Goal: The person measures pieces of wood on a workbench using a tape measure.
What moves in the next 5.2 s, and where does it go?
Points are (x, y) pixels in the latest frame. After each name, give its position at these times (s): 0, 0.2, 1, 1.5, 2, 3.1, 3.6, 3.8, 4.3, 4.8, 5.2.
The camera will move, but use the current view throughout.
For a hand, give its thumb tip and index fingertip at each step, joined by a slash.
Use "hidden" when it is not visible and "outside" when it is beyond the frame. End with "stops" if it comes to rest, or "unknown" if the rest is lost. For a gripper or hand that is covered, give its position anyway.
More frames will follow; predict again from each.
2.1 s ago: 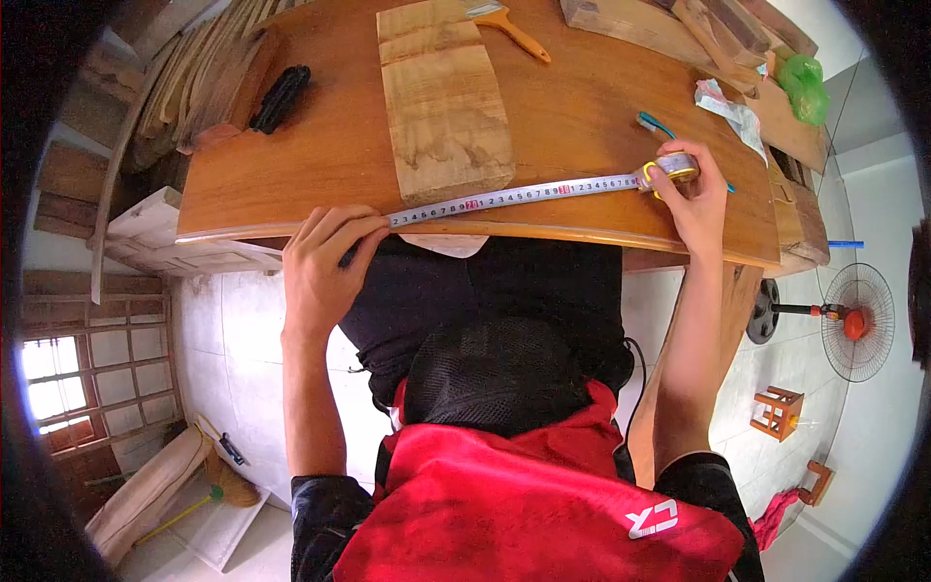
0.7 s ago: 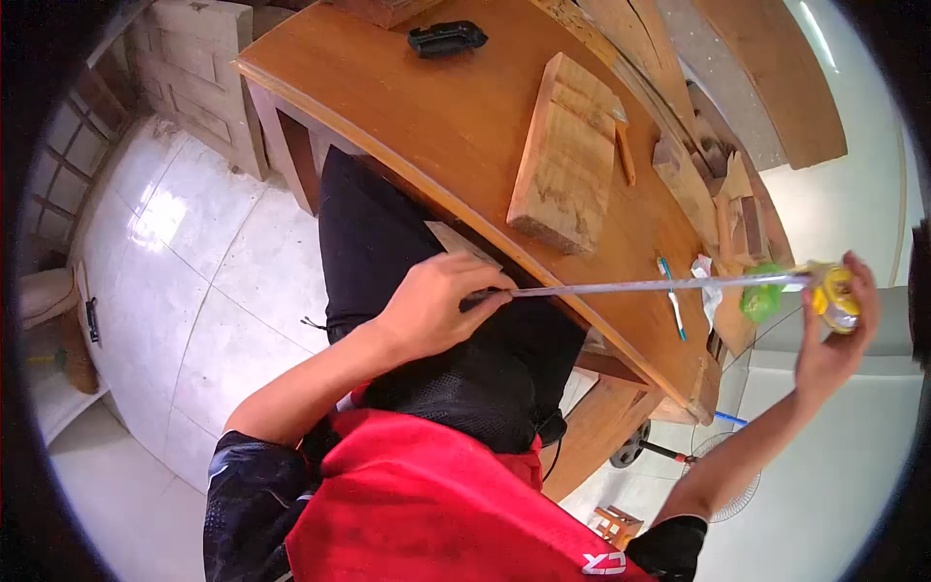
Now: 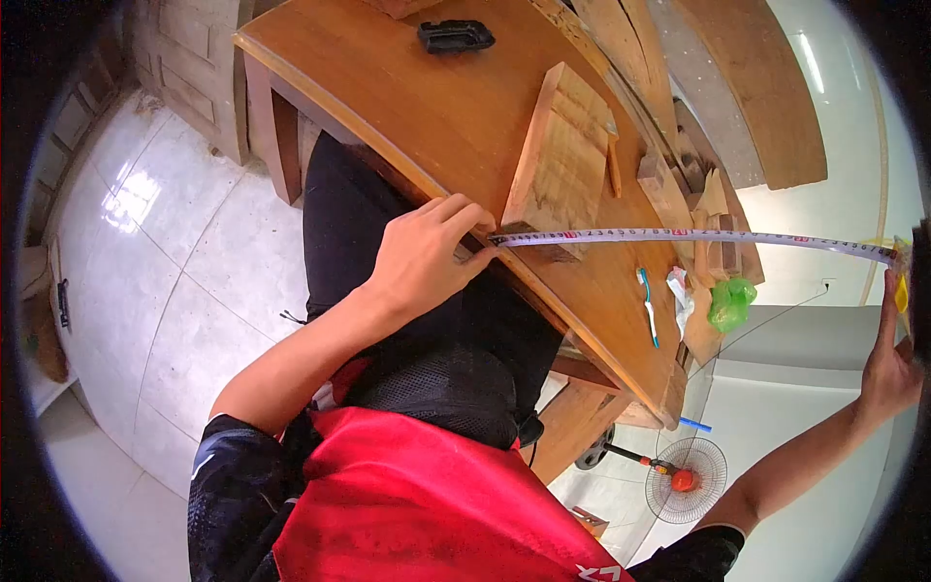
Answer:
yellow tape measure: (905, 274) (902, 269) (635, 159) (624, 148) hidden (631, 382) (667, 299) (653, 276) stops
left hand: (489, 248)/(483, 232) (491, 242)/(485, 225) (496, 223)/(494, 213) (494, 224)/(494, 210) (492, 152)/(487, 147) (563, 107)/(539, 65) (493, 64)/(480, 32) (479, 59)/(466, 39) (495, 77)/(488, 72) (497, 83)/(482, 76) (487, 85)/(473, 77)

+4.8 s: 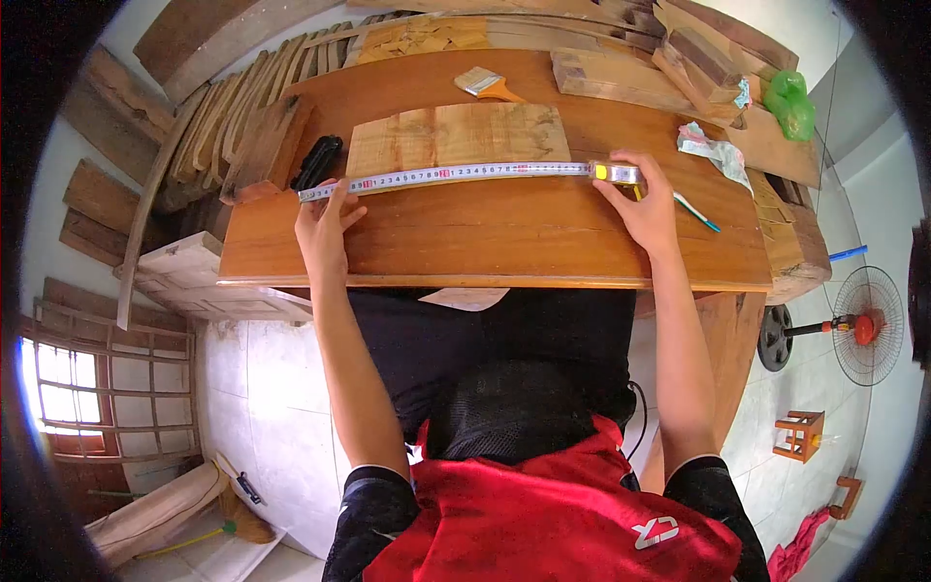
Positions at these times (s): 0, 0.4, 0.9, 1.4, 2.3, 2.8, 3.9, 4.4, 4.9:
yellow tape measure: (617, 173) (614, 174) (612, 173) (627, 173) (648, 202) (653, 204) (634, 265) (673, 227) (693, 235)
short thick light wooden plank: (460, 143) (460, 143) (460, 143) (460, 143) (458, 191) (459, 194) (485, 225) (489, 192) (485, 210)
left hand: (340, 184)/(338, 184) (338, 191)/(337, 188) (343, 187)/(337, 186) (351, 188)/(346, 185) (313, 223)/(309, 207) (321, 226)/(312, 204) (378, 191)/(368, 166) (363, 219)/(341, 181) (349, 233)/(333, 204)
right hand: (599, 182)/(614, 160) (599, 183)/(613, 159) (597, 181)/(613, 158) (604, 180)/(620, 161) (635, 183)/(648, 181) (634, 200)/(655, 185) (630, 248)/(641, 240) (670, 218)/(684, 204) (677, 237)/(706, 218)

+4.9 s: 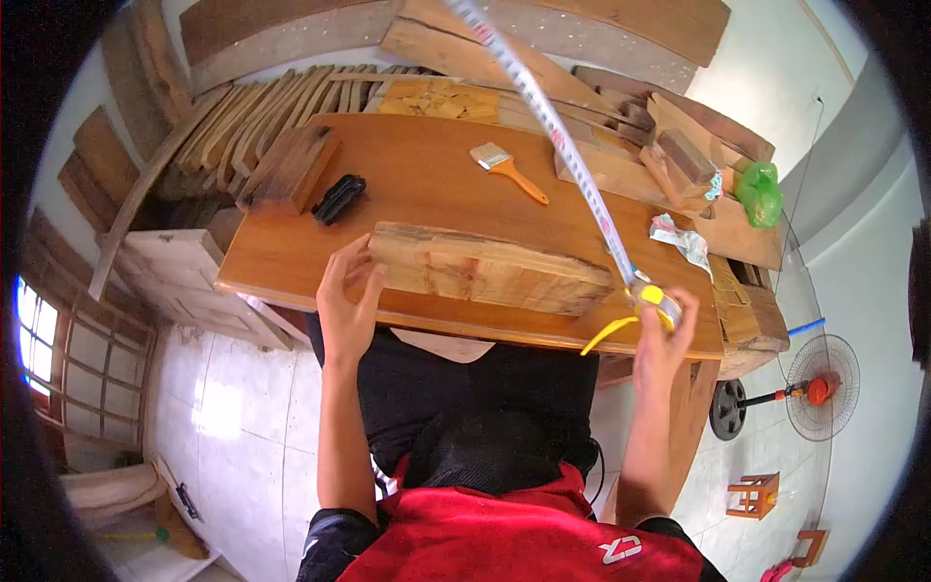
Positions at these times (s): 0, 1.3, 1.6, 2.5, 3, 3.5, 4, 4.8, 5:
yellow tape measure: (656, 304) (643, 344) (638, 344) (632, 336) (648, 325) (649, 318) stops
left hand: (377, 267)/(367, 237) (353, 259)/(365, 267) (336, 268)/(349, 277) (343, 270)/(353, 276) (368, 261)/(369, 255) (353, 253)/(356, 243) (365, 248)/(365, 229) (364, 254)/(366, 236) (364, 254)/(366, 238)
right hand: (644, 305)/(667, 292) (618, 351)/(641, 325) (612, 351)/(638, 327) (606, 338)/(632, 317) (627, 327)/(650, 309) (631, 322)/(655, 304) (640, 327)/(664, 310) (635, 324)/(657, 304) (633, 324)/(655, 304)

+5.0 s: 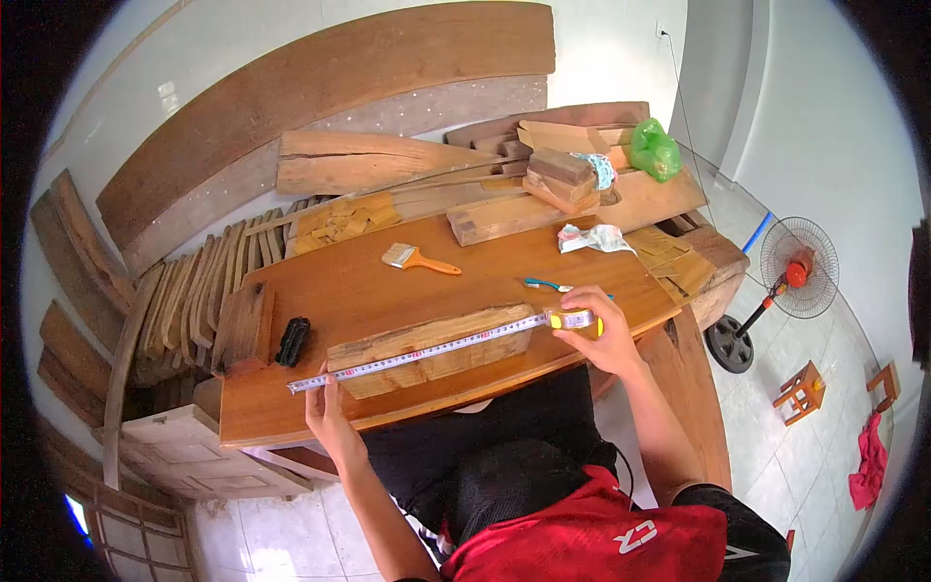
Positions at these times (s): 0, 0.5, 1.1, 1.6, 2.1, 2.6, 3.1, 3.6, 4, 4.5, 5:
yellow tape measure: (572, 320) (567, 320) (565, 319) (569, 316) (567, 318) (559, 327) (557, 328) (562, 288) (571, 290) (566, 290) (563, 292)
left hand: (327, 378)/(325, 365) (324, 377)/(325, 366) (326, 376)/(325, 366) (325, 378)/(325, 365) (326, 376)/(325, 364) (326, 376)/(326, 365) (321, 375)/(320, 365) (317, 358)/(320, 347) (315, 358)/(318, 345) (320, 360)/(323, 349) (321, 366)/(322, 354)
right hand: (560, 333)/(568, 309) (561, 333)/(568, 308) (558, 329)/(566, 304) (561, 329)/(568, 302) (561, 329)/(567, 305) (560, 335)/(565, 310) (567, 331)/(570, 308) (556, 298)/(564, 270) stops

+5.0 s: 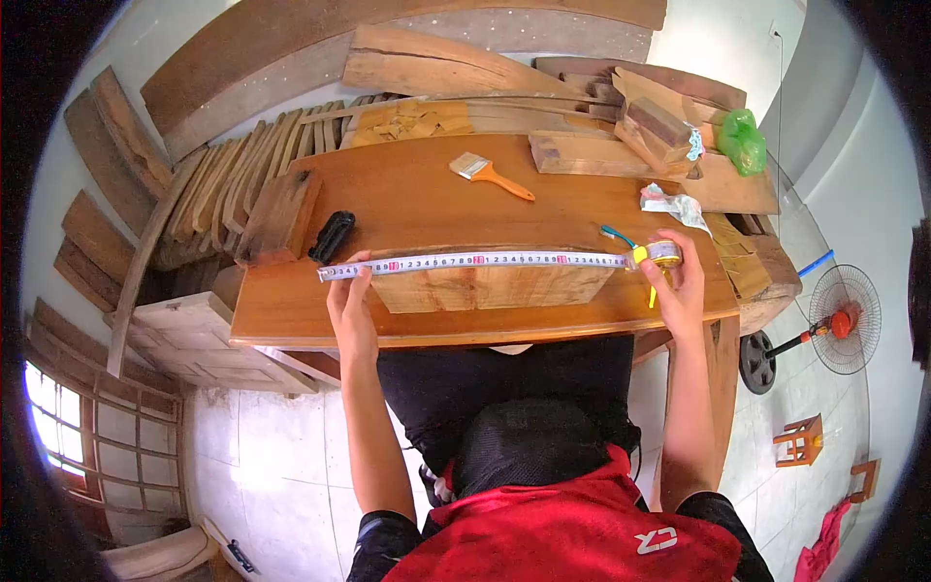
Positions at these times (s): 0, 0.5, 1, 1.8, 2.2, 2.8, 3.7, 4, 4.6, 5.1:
yellow tape measure: (658, 255) (658, 256) (647, 268) (664, 257) (651, 235) (649, 233) (662, 252) stops
left hand: (361, 269)/(363, 256) (360, 268)/(363, 253) (359, 266)/(362, 253) (346, 254)/(346, 241) (349, 237)/(353, 237) (363, 240)/(366, 245) (362, 266)/(366, 270) stops
right hand: (643, 264)/(658, 234) (629, 264)/(660, 236) (623, 272)/(649, 253) (639, 264)/(666, 240) (627, 245)/(650, 220) (625, 242)/(647, 217) (636, 262)/(660, 235) stops

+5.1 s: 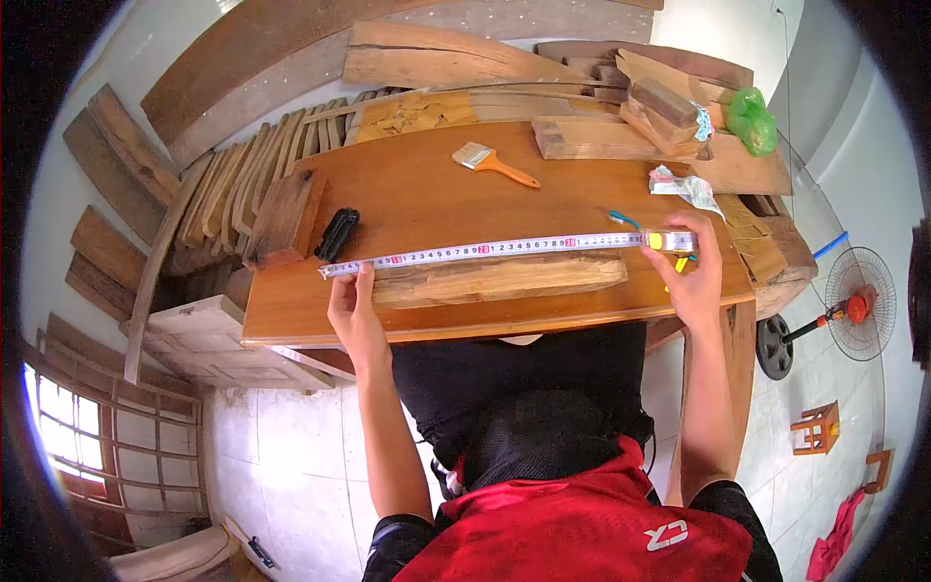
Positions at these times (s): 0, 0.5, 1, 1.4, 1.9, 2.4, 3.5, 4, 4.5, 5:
yellow tape measure: (671, 242) (673, 243) (668, 245) (669, 249) (668, 252) (667, 253) (697, 247) (655, 309) (634, 341) (575, 355)
short thick light wooden plank: (499, 279) (499, 279) (499, 279) (499, 279) (499, 279) (499, 279) (499, 279) (495, 271) (508, 266) (543, 244)
left hand: (363, 264)/(370, 274) (362, 266)/(370, 271) (361, 266)/(369, 272) (361, 266)/(369, 273) (361, 266)/(369, 273) (362, 266)/(370, 271) (366, 261)/(372, 271) (392, 274)/(388, 256) (459, 306)/(410, 288) (523, 325)/(486, 276)
right hand: (650, 250)/(673, 222) (650, 251)/(674, 223) (645, 255)/(668, 229) (647, 256)/(669, 232) (644, 258)/(668, 235) (644, 259)/(666, 236) (682, 239)/(693, 237) (650, 293)/(660, 290) (614, 348)/(631, 315) (548, 365)/(564, 324)

